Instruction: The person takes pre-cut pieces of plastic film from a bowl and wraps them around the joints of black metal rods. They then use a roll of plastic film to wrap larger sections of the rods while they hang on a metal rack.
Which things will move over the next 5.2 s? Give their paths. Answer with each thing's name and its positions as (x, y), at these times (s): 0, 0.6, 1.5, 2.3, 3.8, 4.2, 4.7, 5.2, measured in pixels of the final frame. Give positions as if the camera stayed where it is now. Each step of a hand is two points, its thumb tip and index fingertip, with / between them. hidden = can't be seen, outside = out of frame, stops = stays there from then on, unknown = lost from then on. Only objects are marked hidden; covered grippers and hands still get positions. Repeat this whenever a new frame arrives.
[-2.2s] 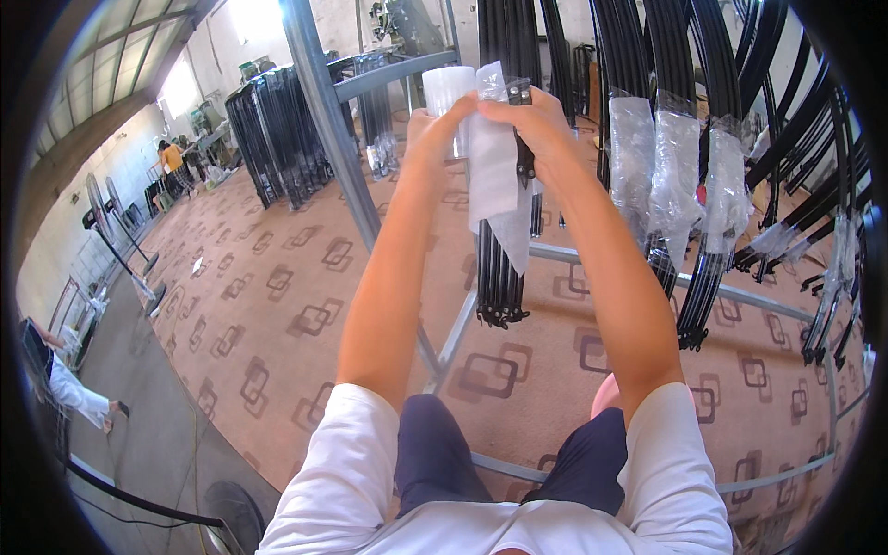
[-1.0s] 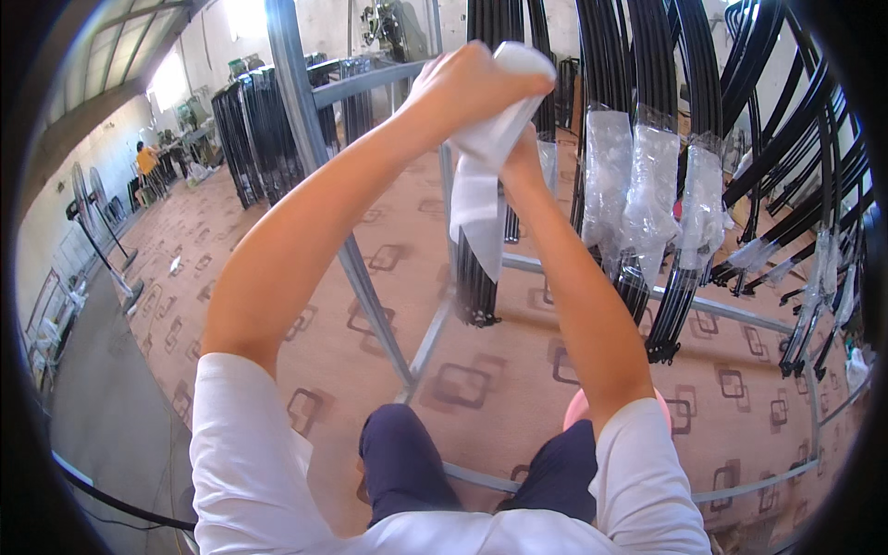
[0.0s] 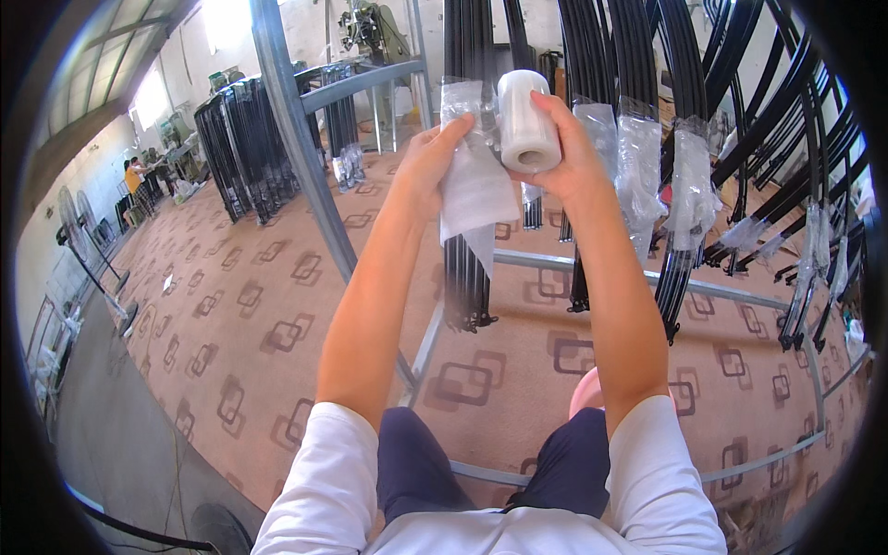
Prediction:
roll of clear plastic film: (527, 122) (510, 153) (429, 143) (393, 182) (516, 193) (534, 210) (520, 208) (480, 213)
left hand: (472, 117)/(482, 134) (474, 116)/(477, 100) (441, 119)/(452, 133) (391, 180)/(402, 169) (518, 224)/(482, 170) (506, 202)/(467, 150) (502, 204)/(475, 175) (465, 201)/(451, 182)
right hand: (541, 93)/(520, 101) (500, 122)/(488, 138) (467, 150)/(475, 145) (472, 190)/(488, 146) (512, 175)/(496, 164) (559, 186)/(528, 172) (544, 183)/(528, 181) (479, 199)/(448, 201)

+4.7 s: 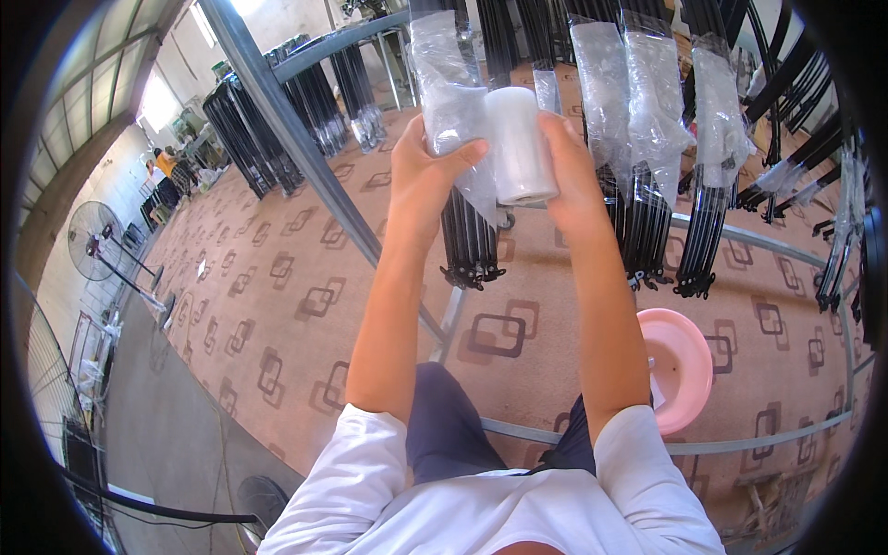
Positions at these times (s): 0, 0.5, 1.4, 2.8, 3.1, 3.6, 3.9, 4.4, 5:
roll of clear plastic film: (519, 146) (473, 156) (385, 181) (512, 213) (514, 207) (532, 190) (505, 195) (457, 204) (439, 199)
bundle of black metal rods: (457, 125) (455, 123) (428, 129) (461, 124) (470, 122) (466, 121) (472, 128) (499, 120) (503, 125)
left hand: (490, 142)/(460, 115) (445, 143)/(433, 126) (380, 158)/(416, 150) (444, 170)/(432, 154) (488, 175)/(492, 170) (490, 175)/(486, 169) (471, 204)/(463, 158) (469, 210)/(477, 185) (475, 205)/(437, 189)
right hand: (541, 116)/(526, 116) (470, 140)/(440, 148) (415, 169)/(437, 151) (514, 201)/(499, 181) (512, 186)/(521, 160) (509, 192)/(547, 155) (500, 174)/(478, 164) (508, 180)/(481, 184) (481, 202)/(480, 195)

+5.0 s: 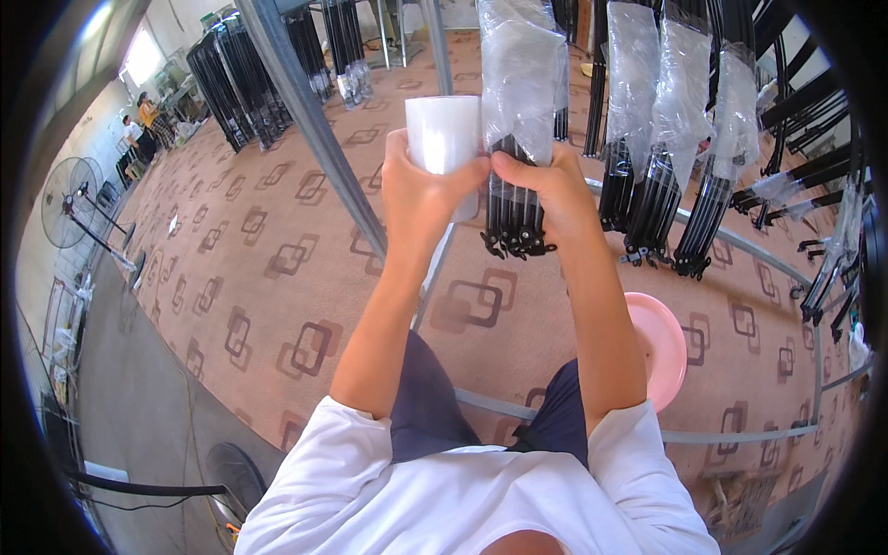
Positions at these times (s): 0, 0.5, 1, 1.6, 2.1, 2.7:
roll of clear plastic film: (445, 150) (555, 260) (508, 313) (635, 381) (610, 367) (625, 358)
bundle of black metal rods: (519, 83) (475, 88) (427, 75) stops
left hand: (487, 160)/(442, 139) (540, 293)/(510, 213) (536, 340)/(506, 288) (566, 381)/(578, 370) (561, 378)/(567, 373) (648, 364)/(662, 355)
right hand: (493, 158)/(489, 151) (452, 157)/(451, 153) (527, 327)/(529, 293) (638, 369)/(637, 375) (602, 366)/(624, 364) (613, 359)/(634, 356)

